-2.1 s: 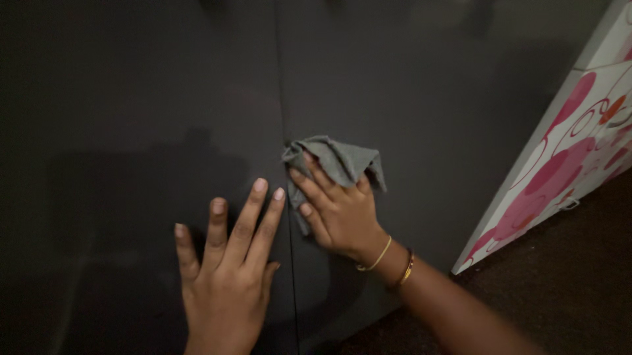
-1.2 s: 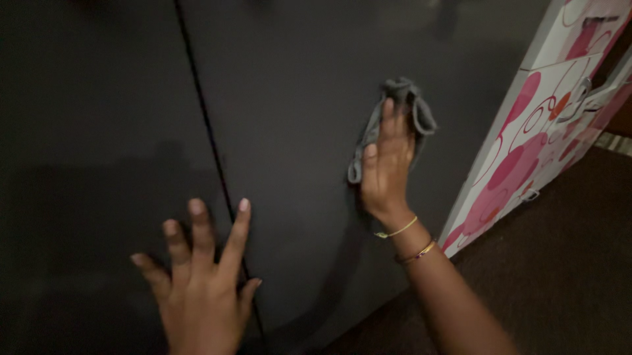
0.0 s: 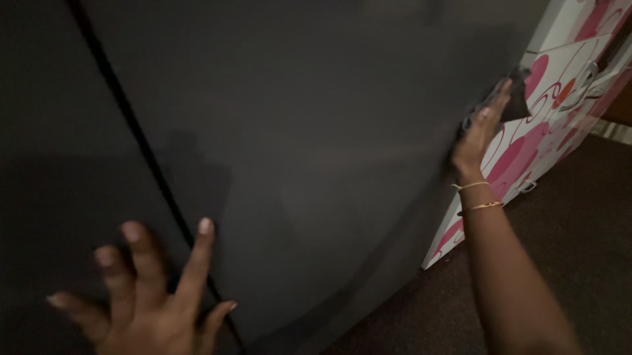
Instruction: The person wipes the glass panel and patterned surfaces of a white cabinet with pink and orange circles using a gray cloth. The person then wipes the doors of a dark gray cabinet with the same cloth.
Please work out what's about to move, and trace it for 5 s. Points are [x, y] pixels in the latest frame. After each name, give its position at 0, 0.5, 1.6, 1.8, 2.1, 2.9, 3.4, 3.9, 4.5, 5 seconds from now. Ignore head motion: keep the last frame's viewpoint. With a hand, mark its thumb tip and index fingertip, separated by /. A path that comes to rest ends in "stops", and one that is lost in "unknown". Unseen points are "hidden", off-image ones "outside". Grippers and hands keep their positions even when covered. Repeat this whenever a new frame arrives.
gray cloth: [501, 101] [485, 115] [329, 176] [308, 196] [292, 218] [297, 265] [359, 190] [434, 144] [452, 172] [443, 182]
left hand: [227, 307]/[200, 241] [243, 298]/[211, 236] [236, 306]/[224, 221] [243, 305]/[232, 218] [248, 302]/[240, 224] [252, 304]/[256, 235] [244, 294]/[230, 239] [234, 294]/[205, 243] [237, 305]/[207, 251] [253, 301]/[226, 245]
right hand: [489, 106]/[509, 81] [475, 118]/[494, 96] [303, 203]/[313, 163] [281, 222]/[283, 184] [269, 244]/[261, 215] [275, 289]/[267, 264] [340, 208]/[357, 173] [421, 153]/[442, 126] [448, 168]/[465, 153] [435, 183]/[452, 167]

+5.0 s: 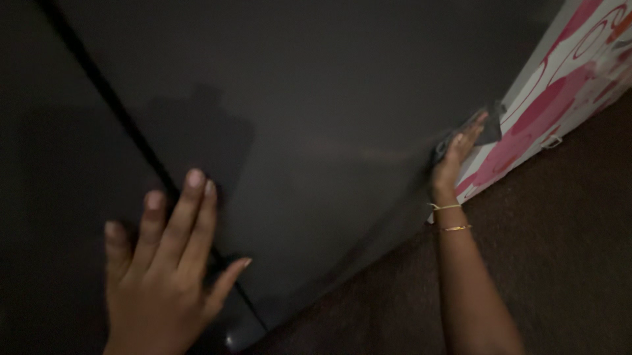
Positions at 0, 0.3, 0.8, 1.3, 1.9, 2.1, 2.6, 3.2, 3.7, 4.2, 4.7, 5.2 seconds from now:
gray cloth: [471, 132] [432, 134] [338, 172] [287, 235] [284, 272] [283, 266] [341, 215] [413, 184] [384, 183] [302, 208] [415, 160] [443, 158]
left hand: [244, 260]/[210, 196] [244, 265]/[224, 197] [219, 267]/[214, 196] [224, 253]/[239, 197] [236, 260]/[252, 192] [221, 267]/[238, 198] [192, 283]/[195, 206] [199, 283]/[198, 215] [199, 275]/[202, 211] [192, 280]/[192, 211] [198, 289]/[199, 215] [210, 296]/[213, 213]
right hand: [462, 133]/[484, 114] [415, 148]/[441, 119] [309, 199]/[318, 161] [266, 260]/[256, 239] [265, 295]/[262, 281] [267, 289]/[263, 273] [322, 232]/[334, 200] [398, 191]/[422, 168] [359, 195]/[385, 166] [277, 235]/[278, 197] [403, 168]/[427, 141] [435, 159]/[454, 141]

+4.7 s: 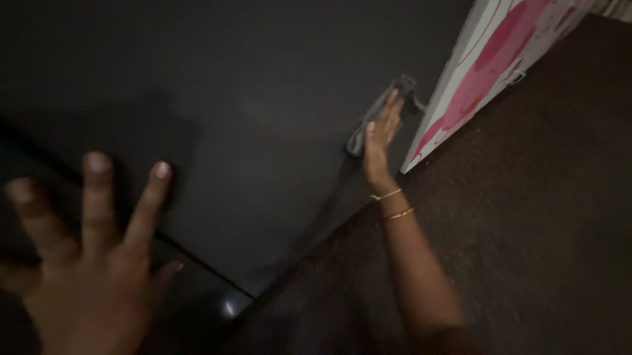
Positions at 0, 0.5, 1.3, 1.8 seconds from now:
gray cloth: [385, 112] [419, 109] [402, 149] [373, 158]
left hand: [171, 271]/[153, 196] [187, 276]/[171, 193] [196, 272]/[180, 193] [180, 234]/[191, 186]
right hand: [372, 122]/[396, 91] [409, 110]/[429, 90] [398, 146]/[414, 135] [359, 162]/[383, 142]

